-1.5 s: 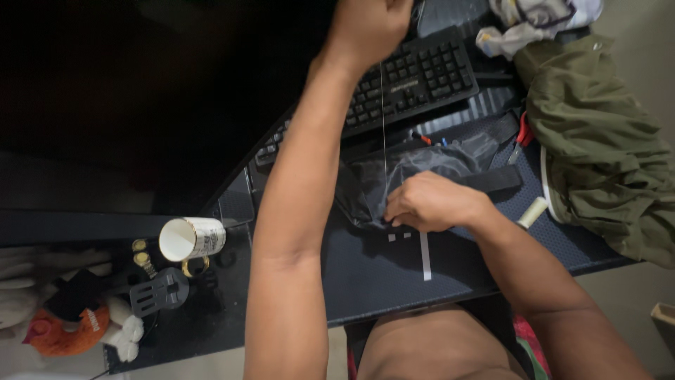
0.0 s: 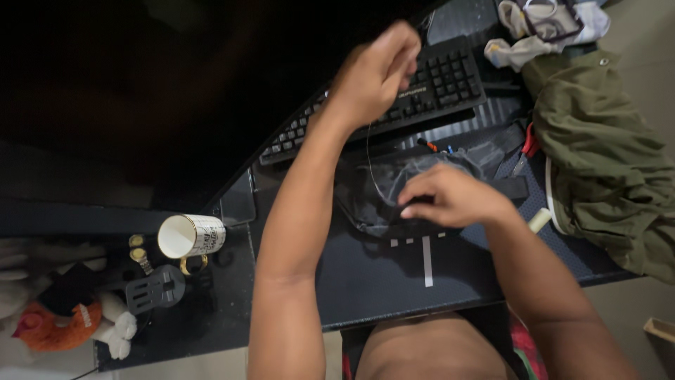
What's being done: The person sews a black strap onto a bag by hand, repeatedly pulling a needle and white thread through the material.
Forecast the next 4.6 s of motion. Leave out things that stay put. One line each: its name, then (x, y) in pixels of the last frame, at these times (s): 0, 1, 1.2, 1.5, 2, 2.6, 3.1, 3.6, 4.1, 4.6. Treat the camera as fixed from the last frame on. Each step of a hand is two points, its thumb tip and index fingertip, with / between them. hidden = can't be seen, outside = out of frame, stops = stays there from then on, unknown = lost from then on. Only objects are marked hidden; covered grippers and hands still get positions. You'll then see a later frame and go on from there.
black bag with strap: (388, 192) (404, 206) (402, 205) (408, 208) stops
needle with white thread: (370, 132) hidden hidden hidden hidden hidden hidden (407, 166) stops
left hand: (413, 54)/(413, 55) (395, 194)/(397, 189) (379, 178)/(395, 175) (381, 207)/(392, 209) (406, 203)/(412, 193) (405, 195)/(406, 187) (408, 194)/(408, 186) (403, 194)/(401, 190) (405, 191)/(407, 186) (406, 188)/(409, 182)
right hand: (408, 217)/(404, 206) (412, 180)/(403, 175) (413, 174)/(404, 171) (419, 179)/(409, 176) (423, 179)/(413, 176) (424, 175)/(414, 172) stops

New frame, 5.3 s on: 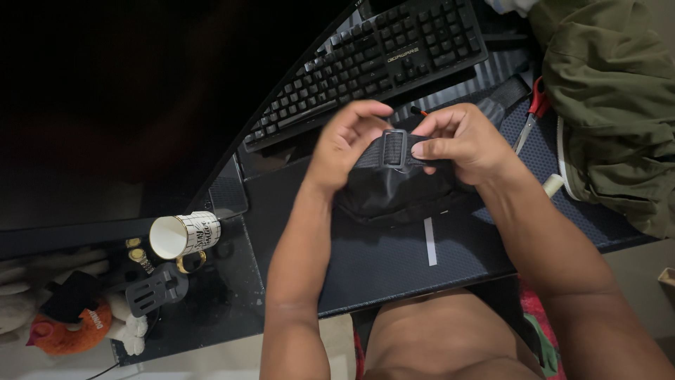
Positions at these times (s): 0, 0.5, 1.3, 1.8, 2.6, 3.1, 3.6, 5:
black bag with strap: (405, 190) (415, 194) (424, 193) (420, 180) (370, 147) (318, 227) (310, 258) (426, 181)
needle with white thread: (407, 146) (407, 159) (401, 174) hidden hidden hidden hidden (408, 149)
left hand: (385, 147)/(389, 116) (404, 162)/(403, 151) (389, 170)/(389, 163) (312, 303)/(303, 291) (435, 328)/(453, 368) (442, 314)/(473, 373) (424, 316)/outside (404, 164)/(405, 159)
right hand: (418, 148)/(414, 143) (409, 149)/(405, 141) (398, 134)/(396, 126) (398, 133)/(397, 123) (382, 141)/(384, 134) (432, 150)/(433, 185) (554, 269)/(465, 298) (419, 142)/(417, 121)

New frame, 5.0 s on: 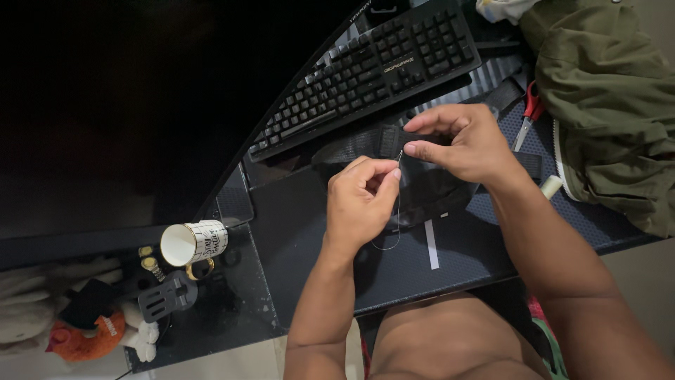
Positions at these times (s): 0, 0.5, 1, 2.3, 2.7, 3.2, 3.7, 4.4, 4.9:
black bag with strap: (420, 188) (420, 189) (420, 190) (414, 193) (404, 194) (405, 194) (402, 199) (398, 196) (396, 193)
needle with white thread: (400, 157) (401, 158) (400, 159) (400, 154) (397, 149) (399, 128) (388, 82) (388, 73) (373, 156)
left hand: (396, 172)/(397, 167) (397, 172)/(397, 168) (398, 171)/(399, 169) (395, 161)/(387, 161) (382, 151)/(389, 146) (395, 127)/(395, 130) (374, 65)/(380, 67) outside (402, 40)/(401, 45)
right hand: (412, 150)/(409, 129) (412, 152)/(410, 132) (411, 153)/(410, 132) (408, 151)/(405, 142) (409, 153)/(404, 149) (413, 154)/(406, 151) (406, 155)/(400, 153) (404, 170)/(396, 170) (410, 155)/(402, 155)

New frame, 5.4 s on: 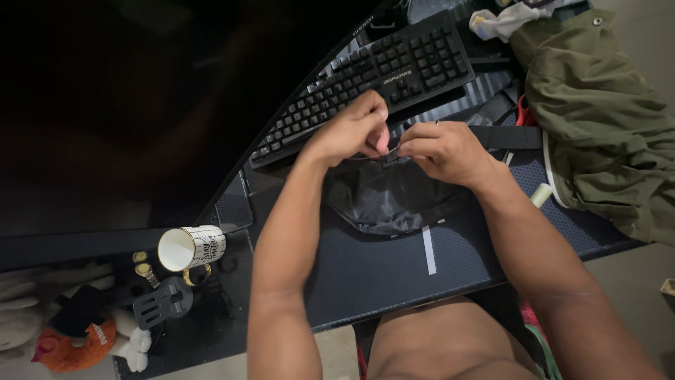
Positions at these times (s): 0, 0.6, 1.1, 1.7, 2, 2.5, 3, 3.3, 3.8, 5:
black bag with strap: (394, 197) (400, 199) (402, 197) (402, 200) (402, 200) (402, 205) (394, 200) (392, 200) (391, 200) (408, 195)
needle with white thread: (384, 121) (383, 99) (364, 86) (327, 26) (325, 20) (338, 18) (357, 115) (269, 72) hidden (404, 154)
left hand: (383, 112)/(385, 119) (371, 80)/(382, 89) (356, 70)/(361, 78) (336, 28)/(337, 31) (334, 23)/(335, 27) (347, 20)/(346, 16) (353, 18)/(351, 23) outside unknown
right hand: (410, 155)/(403, 153) (410, 154)/(404, 150) (405, 158)/(399, 155) (401, 162)/(399, 159) (400, 167)/(396, 165) (400, 173)/(394, 170) (405, 171)/(401, 167) (404, 171)/(401, 166) (406, 172)/(400, 152) (420, 156)/(417, 155)

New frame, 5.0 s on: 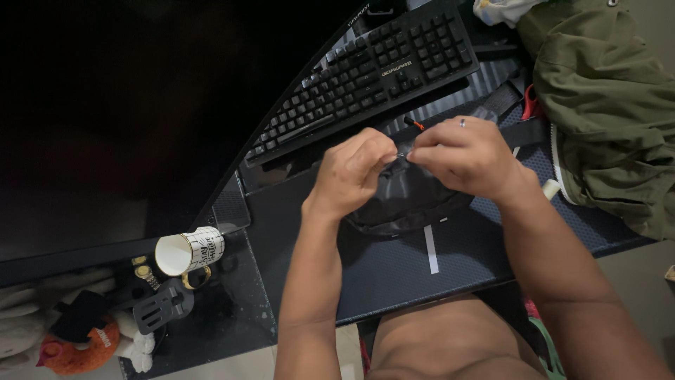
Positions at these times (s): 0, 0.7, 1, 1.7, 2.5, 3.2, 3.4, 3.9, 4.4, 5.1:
needle with white thread: (401, 155) (401, 165) (401, 166) (403, 165) (404, 166) (404, 169) (407, 173) (408, 179) (410, 177) hidden
left hand: (389, 154)/(389, 150) (382, 155)/(392, 157) (384, 156)/(392, 158) (387, 157)/(394, 160) (390, 157)/(396, 160) (388, 158)/(400, 160) (383, 165)/(401, 163) (384, 175)/(407, 172) (399, 189)/(401, 169) (401, 185)/(400, 172)
right hand: (418, 155)/(415, 155) (413, 167)/(415, 168) (414, 167)/(414, 168) (417, 169)/(416, 169) (419, 168)/(416, 168) (422, 170)/(414, 167) (421, 177)/(414, 170) (422, 184)/(417, 175) (419, 179)/(414, 171) (421, 176)/(415, 168)

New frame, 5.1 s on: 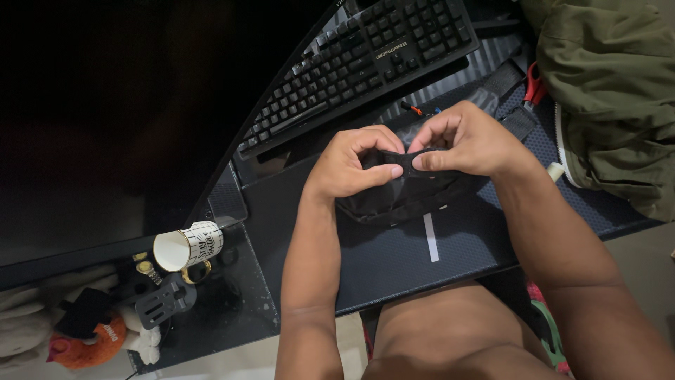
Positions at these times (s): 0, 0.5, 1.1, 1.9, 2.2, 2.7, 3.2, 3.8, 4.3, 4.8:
black bag with strap: (408, 193) (408, 192) (407, 190) (428, 180) (436, 185) (422, 175) (416, 178) (385, 161) stops
needle with white thread: hidden hidden (406, 156) (404, 148) (416, 154) (401, 161) (397, 144) (428, 167) (424, 182) (418, 193)
left hand: (397, 174)/(396, 161) (396, 168)/(401, 148) (405, 162)/(406, 156) (394, 145)/(398, 146) (419, 174)/(419, 173) (393, 173)/(388, 170) (388, 139)/(386, 140) (420, 188)/(432, 187) (417, 200)/(426, 203) (411, 203)/(417, 211)
right hand: (419, 165)/(412, 156) (417, 160)/(410, 149) (411, 155)/(408, 147) (401, 107)/(407, 98) (396, 106)/(399, 96) (403, 108)/(406, 99) (398, 107)/(402, 97) (400, 106)/(400, 101) stops

